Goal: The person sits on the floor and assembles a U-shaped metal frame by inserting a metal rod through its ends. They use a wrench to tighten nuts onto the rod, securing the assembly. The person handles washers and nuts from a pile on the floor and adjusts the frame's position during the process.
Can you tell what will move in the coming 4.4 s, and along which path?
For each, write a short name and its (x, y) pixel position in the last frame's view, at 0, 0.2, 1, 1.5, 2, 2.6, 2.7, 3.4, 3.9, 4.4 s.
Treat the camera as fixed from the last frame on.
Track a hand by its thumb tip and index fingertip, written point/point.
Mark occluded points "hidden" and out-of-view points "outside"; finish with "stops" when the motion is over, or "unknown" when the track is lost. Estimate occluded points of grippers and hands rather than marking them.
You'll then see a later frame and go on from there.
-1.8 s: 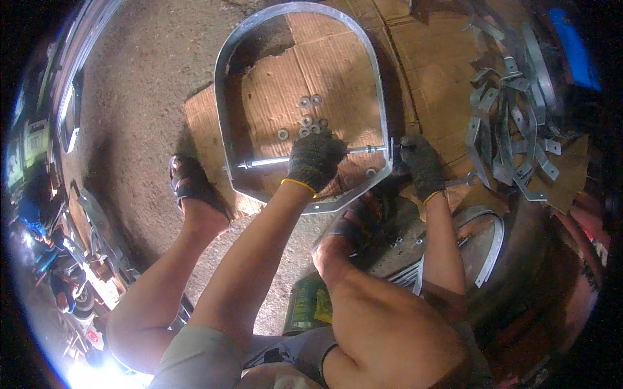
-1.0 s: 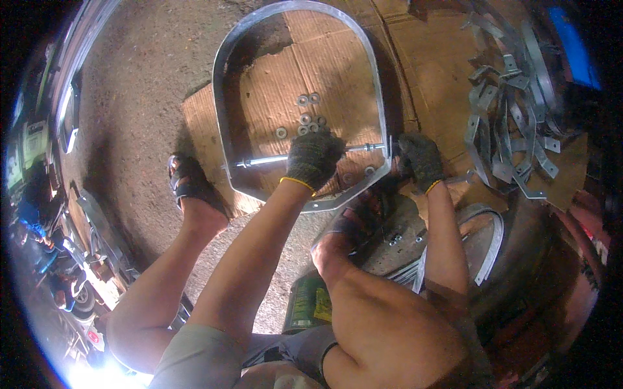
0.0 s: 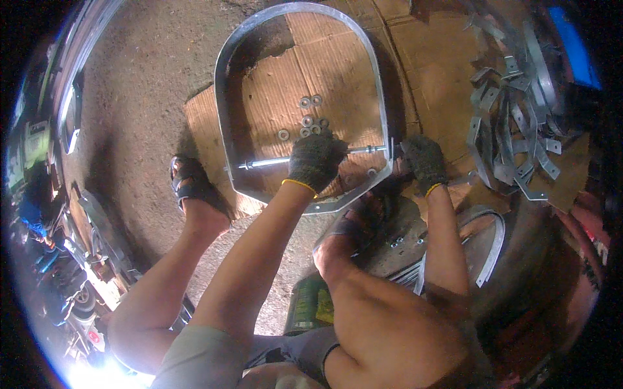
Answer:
right hand: (402, 147)/(408, 147) (402, 139)/(405, 144) (405, 150)/(405, 157) (414, 146)/(422, 140) (401, 142)/(406, 124) (403, 154)/(402, 140) (402, 153)/(402, 138) (396, 147)/(401, 117) (400, 142)/(406, 119) (400, 154)/(400, 127)

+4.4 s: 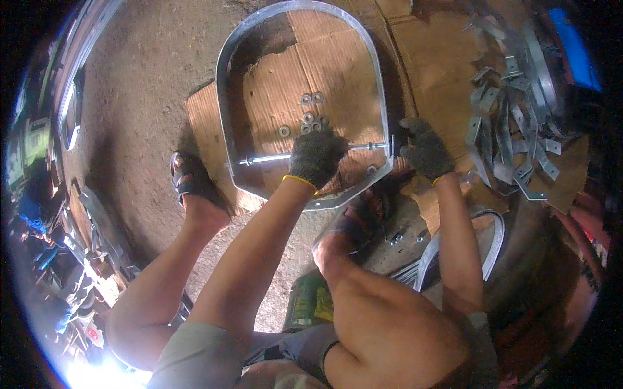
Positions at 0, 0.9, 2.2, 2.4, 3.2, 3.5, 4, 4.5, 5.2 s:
steel hex nut: hidden hidden (315, 178) (308, 174) (324, 175) (330, 174) (317, 184) (237, 164) (229, 165)
left hand: (342, 148)/(340, 147) (342, 149)/(341, 147) (318, 182)/(319, 159) (307, 177)/(314, 159) (321, 185)/(324, 168) (327, 188)/(328, 167) (311, 187)/(311, 177) (232, 166)/(228, 158) (220, 159)/(232, 154)
right hand: (402, 153)/(402, 126) (403, 150)/(404, 139) (330, 183)/(330, 156) (326, 178)/(320, 160) (333, 180)/(330, 171) (340, 178)/(334, 172) (330, 192)/(322, 183) (349, 150)/(352, 139) (345, 149)/(350, 142)

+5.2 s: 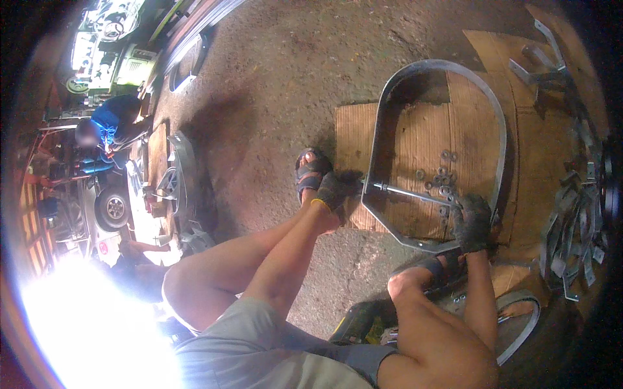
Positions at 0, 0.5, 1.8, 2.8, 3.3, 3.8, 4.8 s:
left hand: (354, 173)/(364, 172) (337, 166)/(358, 170) (355, 168)/(364, 166) (359, 177)/(364, 174) (359, 177)/(365, 172) (353, 179)/(356, 178) (352, 172)/(360, 170)

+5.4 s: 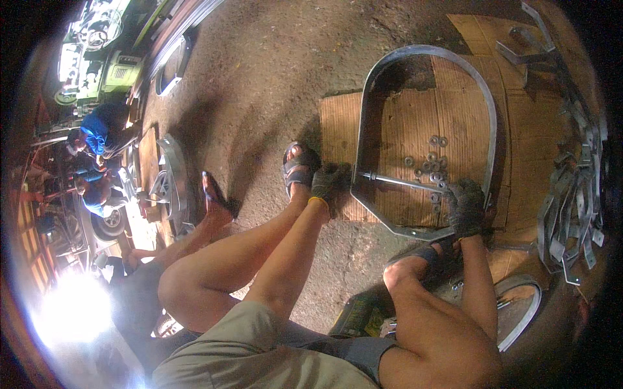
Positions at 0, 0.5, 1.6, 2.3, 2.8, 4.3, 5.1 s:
steel hex nut: (349, 172) (346, 173) (349, 173) (363, 171) (360, 172) (346, 175) (350, 173)
left hand: (348, 168)/(348, 166) (344, 175)/(345, 171) (347, 176)/(346, 175) (362, 164)/(360, 163) (359, 173)/(361, 176) (343, 175)/(348, 171) (345, 169)/(346, 166)

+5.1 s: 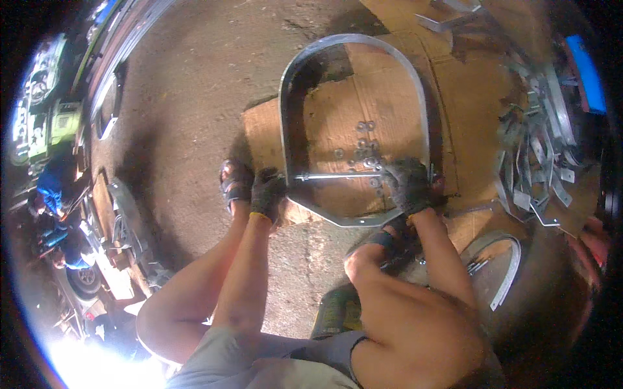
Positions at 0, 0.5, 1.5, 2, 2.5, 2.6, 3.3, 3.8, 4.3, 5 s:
right hand: (385, 177)/(386, 168) (440, 170)/(446, 162) (435, 155)/(443, 159) (431, 154)/(434, 160) (432, 165)/(436, 161) (434, 161)/(437, 161) (438, 159)/(436, 165) (438, 161)/(438, 164) (437, 158)/(442, 159) (438, 157)/(447, 158)

